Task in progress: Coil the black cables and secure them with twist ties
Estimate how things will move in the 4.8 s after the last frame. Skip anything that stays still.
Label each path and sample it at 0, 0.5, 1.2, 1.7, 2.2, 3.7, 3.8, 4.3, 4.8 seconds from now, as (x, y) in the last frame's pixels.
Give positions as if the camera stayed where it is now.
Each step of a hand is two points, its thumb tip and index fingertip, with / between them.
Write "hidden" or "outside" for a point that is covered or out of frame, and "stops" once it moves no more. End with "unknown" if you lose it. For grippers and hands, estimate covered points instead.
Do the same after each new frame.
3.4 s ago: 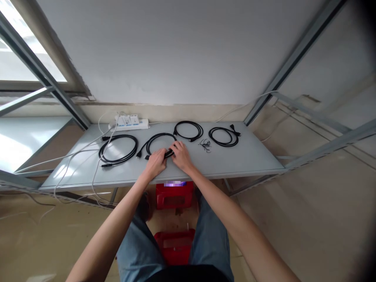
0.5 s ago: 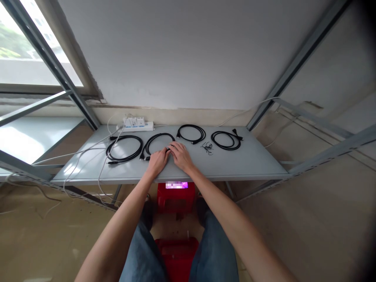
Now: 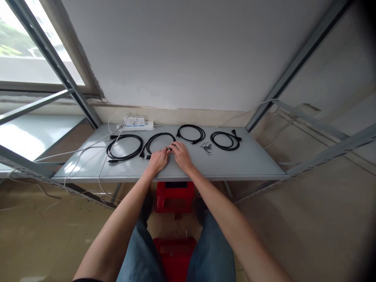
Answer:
left hand: (169, 151)/(167, 153) (170, 151)/(168, 153) (170, 156)/(169, 154) (168, 158)/(169, 156) stops
right hand: (172, 150)/(167, 147) (172, 152)/(168, 149) (171, 155)/(166, 151) (171, 153)/(168, 154) (173, 155)/(167, 152) (172, 155)/(170, 155) stops

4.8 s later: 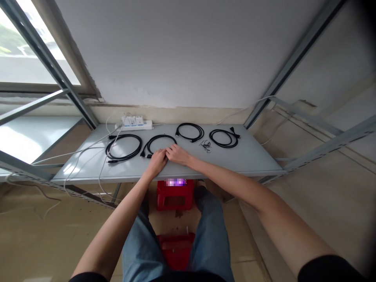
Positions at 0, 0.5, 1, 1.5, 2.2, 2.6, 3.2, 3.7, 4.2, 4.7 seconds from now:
right hand: (169, 152)/(169, 154) (168, 154)/(168, 155) (168, 152)/(168, 154) (171, 153)/(172, 154) (172, 150)/(173, 152) (170, 154)/(169, 156) (172, 154)/(169, 154) (179, 153)/(173, 152) (174, 151)/(171, 153) (172, 153)/(170, 154)

